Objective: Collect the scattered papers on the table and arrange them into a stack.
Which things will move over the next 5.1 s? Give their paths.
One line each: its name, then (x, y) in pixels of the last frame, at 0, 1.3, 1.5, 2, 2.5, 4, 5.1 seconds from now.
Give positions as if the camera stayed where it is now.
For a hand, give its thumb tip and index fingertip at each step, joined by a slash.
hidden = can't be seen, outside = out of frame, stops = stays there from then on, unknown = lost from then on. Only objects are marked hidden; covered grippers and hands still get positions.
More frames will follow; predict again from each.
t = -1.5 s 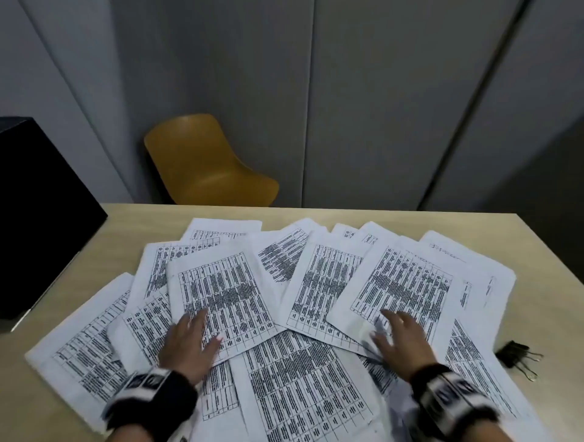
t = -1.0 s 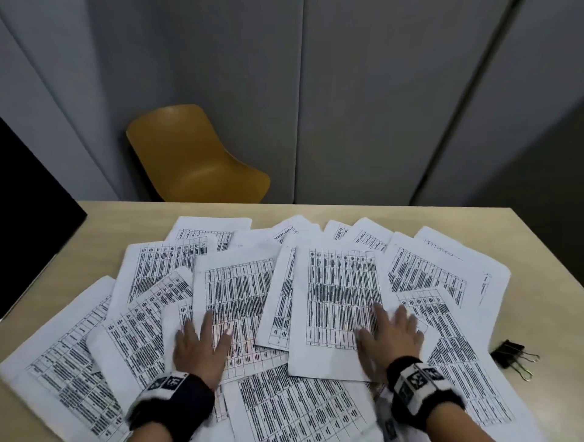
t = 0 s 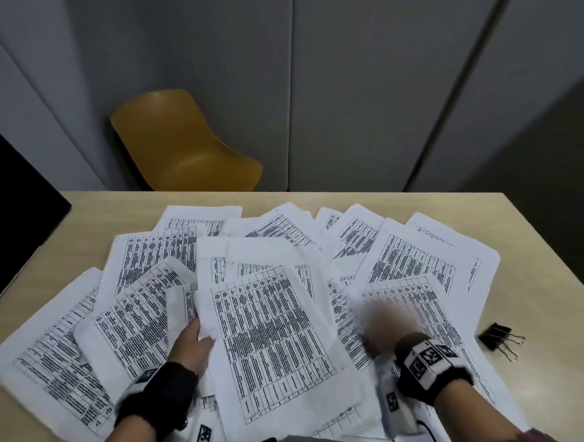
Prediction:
printed paper sheet: (274, 342) (288, 337) (289, 318) (261, 328) (257, 320) (244, 309) (233, 315)
printed paper sheet: (436, 324) (436, 324) (436, 324) (435, 342) (376, 354) (369, 331) (336, 290)
left hand: (210, 338)/(214, 318) (201, 335)/(172, 319) (200, 336)/(202, 325) (208, 353)/(204, 340) (205, 353)/(208, 340) (207, 357)/(201, 354) (217, 347)/(201, 347)
right hand: (358, 332)/(363, 320) (338, 328)/(339, 319) (338, 332)/(339, 323) (381, 307)/(392, 291) (395, 328)/(427, 317) (372, 328)/(385, 307) (368, 294)/(369, 291)

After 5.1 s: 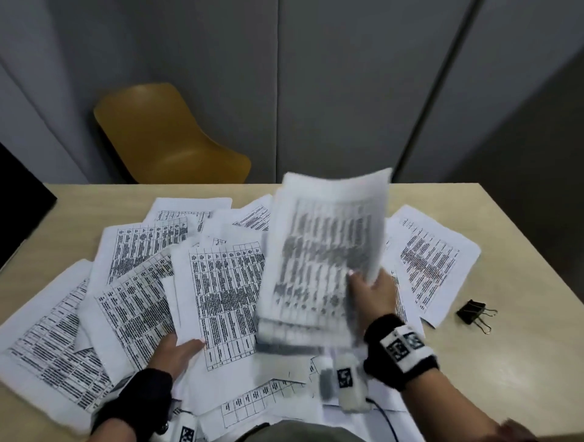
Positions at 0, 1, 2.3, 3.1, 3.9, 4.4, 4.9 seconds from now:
printed paper sheet: (324, 255) (240, 308) (281, 305) (269, 317) (265, 320) (265, 319) (257, 326)
printed paper sheet: (137, 310) (137, 310) (172, 311) (198, 280) hidden hidden hidden
printed paper sheet: (403, 296) (403, 296) (403, 296) (403, 296) (403, 296) (403, 296) (354, 302)
left hand: (211, 330)/(195, 332) (202, 336)/(197, 330) (157, 337)/(117, 323) (238, 328)/(220, 310) (227, 339)/(216, 326) (232, 336)/(223, 326) (219, 340)/(211, 325)
right hand: (354, 274)/(355, 271) (351, 291)/(348, 285) (333, 330)/(339, 324) (322, 332)/(328, 328) (328, 236)/(337, 247) (346, 268)/(340, 267) (354, 273)/(358, 265)

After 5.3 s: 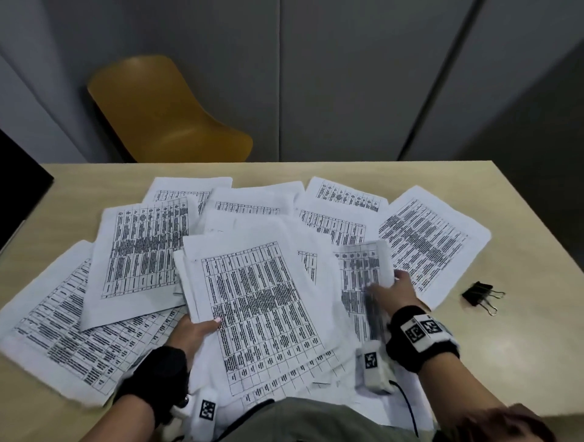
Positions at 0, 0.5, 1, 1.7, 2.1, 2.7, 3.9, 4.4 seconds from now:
printed paper sheet: (258, 305) (261, 309) (262, 309) (264, 313) (212, 283) (207, 271) (197, 271) (197, 272)
printed paper sheet: (424, 242) (424, 242) (424, 242) (424, 242) (424, 242) (424, 242) (363, 259) (369, 249)
printed paper sheet: (360, 287) (352, 280) (371, 273) (358, 196) (285, 292) (280, 317) (276, 310) (276, 308)
printed paper sheet: (347, 197) (347, 197) (347, 197) (347, 197) (347, 197) (347, 197) (347, 197) (327, 189)
left hand: (220, 321)/(213, 311) (225, 323)/(222, 312) (223, 327)/(221, 313) (227, 321)/(222, 317) (208, 294)/(214, 299) (227, 327)/(224, 317) (219, 324)/(220, 312) (219, 324)/(219, 310)
right hand: (370, 289)/(391, 277) (345, 288)/(358, 288) (413, 263)/(400, 248) (410, 195)/(404, 205) (337, 267)/(335, 270) (347, 276)/(353, 265) (375, 297)/(417, 290) (385, 283)/(396, 284)

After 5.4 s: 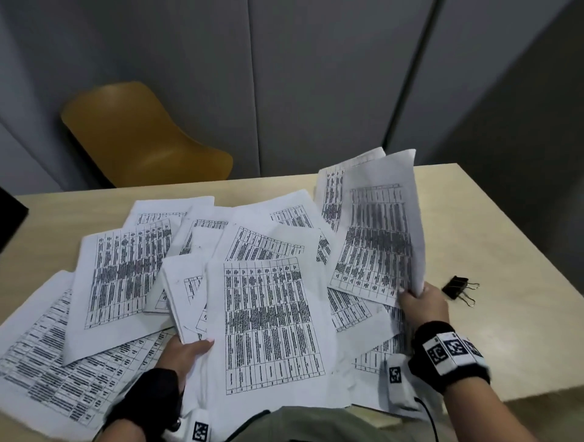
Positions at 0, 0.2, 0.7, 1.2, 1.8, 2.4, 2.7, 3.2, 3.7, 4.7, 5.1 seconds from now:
printed paper sheet: (376, 242) (387, 232) (423, 134) (317, 228) (274, 285) (276, 292) (283, 286) (288, 283) (289, 283) (296, 278) (292, 286)
printed paper sheet: (121, 278) (121, 278) (121, 278) (121, 278) (121, 278) (121, 278) (129, 274) (173, 309) hidden hidden hidden
printed paper sheet: (55, 366) (55, 366) (55, 366) (55, 366) (55, 366) (55, 366) (55, 366) (67, 345) (142, 320) (170, 285) (60, 258)
printed paper sheet: (269, 321) (270, 321) (270, 323) (235, 323) hidden hidden hidden hidden hidden hidden hidden
printed paper sheet: (333, 193) (344, 194) (393, 24) (236, 202) (216, 214) (254, 187) (239, 190) (234, 197) (240, 198) (254, 191) (250, 199)
left hand: (211, 347)/(210, 335) (211, 348)/(212, 336) (213, 343)/(209, 337) (215, 341)/(213, 335) (214, 346)/(212, 333) (201, 318)/(199, 313) (167, 329)/(149, 310) (155, 320)/(117, 315) (164, 320)/(118, 322) (187, 327)/(175, 325) (96, 307)/(86, 296)
right hand: (402, 291)/(404, 297) (421, 286)/(417, 285) (482, 202)/(481, 213) (338, 285)/(341, 292) (321, 300)/(317, 291) (315, 308)/(322, 305) (319, 305)/(326, 307) (324, 303)/(330, 307) (324, 302)/(330, 305) (326, 302)/(332, 308) (328, 302)/(335, 305)

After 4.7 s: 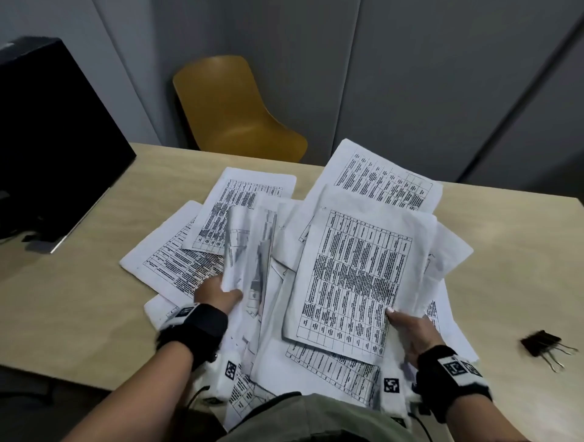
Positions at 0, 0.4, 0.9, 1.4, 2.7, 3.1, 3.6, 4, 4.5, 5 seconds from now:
printed paper sheet: (356, 278) (348, 284) (364, 328) hidden hidden hidden hidden hidden hidden hidden
printed paper sheet: (239, 251) (160, 202) (245, 228) (279, 247) (274, 244) (273, 248) (279, 248) (276, 249) (280, 251) hidden
printed paper sheet: (233, 202) (233, 202) (233, 202) (233, 202) (242, 213) (233, 219) stops
printed paper sheet: (381, 180) (371, 189) (390, 199) (356, 195) (372, 186) (370, 187) (367, 187) (364, 189) (362, 191) (358, 193)
printed paper sheet: hidden (224, 202) (316, 240) (348, 278) (360, 275) (357, 278) (356, 279) (353, 281) (353, 280) (388, 276)
printed paper sheet: (178, 260) (178, 260) (178, 260) (178, 260) (223, 297) (227, 291) (240, 266) (230, 257) (193, 174) (292, 263)
left hand: (241, 292)/(231, 286) (176, 252)/(169, 240) (252, 280)/(250, 270) (286, 290)/(275, 279) (216, 284)/(171, 277) (235, 277)/(188, 263) (253, 285)/(243, 279) (220, 260)/(219, 247) (138, 164)/(129, 149) (240, 250)/(236, 243)
right hand: (380, 312)/(383, 319) (379, 312)/(385, 317) (382, 313)/(389, 321) (374, 314)/(386, 321) (373, 309)/(390, 322) (381, 313)/(394, 325) (381, 312)/(395, 328) (375, 314)/(389, 323) stops

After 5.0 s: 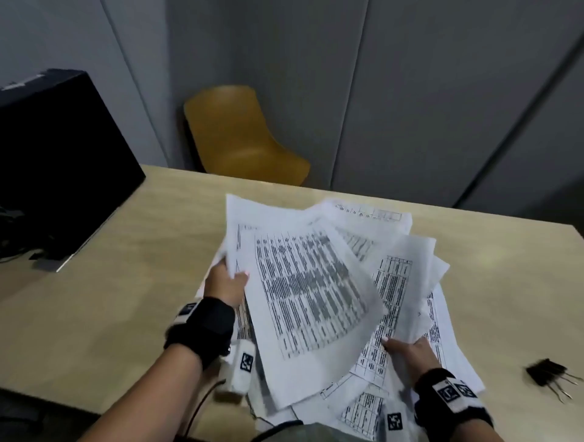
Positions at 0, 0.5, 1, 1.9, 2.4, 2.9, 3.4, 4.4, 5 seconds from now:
printed paper sheet: (250, 246) (250, 246) (245, 272) (179, 200) (310, 276) (322, 303) (318, 318) (283, 312) (285, 310)
printed paper sheet: (361, 218) (357, 220) (385, 197) (377, 215) (378, 217) (362, 218) (334, 191) (268, 199) (273, 206)
printed paper sheet: (301, 287) (325, 320) (342, 308) (344, 315) (355, 370) hidden hidden hidden hidden
printed paper sheet: (443, 335) (443, 335) (443, 335) (443, 335) (443, 335) (443, 335) (443, 335) (395, 325) (388, 331)
left hand: (245, 272)/(241, 265) (284, 284)/(270, 280) (247, 316)/(224, 280) (182, 248)/(179, 247) (272, 299)/(268, 295) (278, 328)/(272, 312) (271, 321)/(268, 305) (237, 326)/(233, 323) (236, 333)/(234, 325)
right hand: (377, 340)/(391, 348) (379, 344)/(384, 332) (393, 344)/(394, 348) (393, 345)/(399, 339) (392, 349)/(393, 338) (389, 347)/(394, 341) (368, 348)/(368, 348) (396, 344)/(434, 310) (372, 298)/(398, 288)

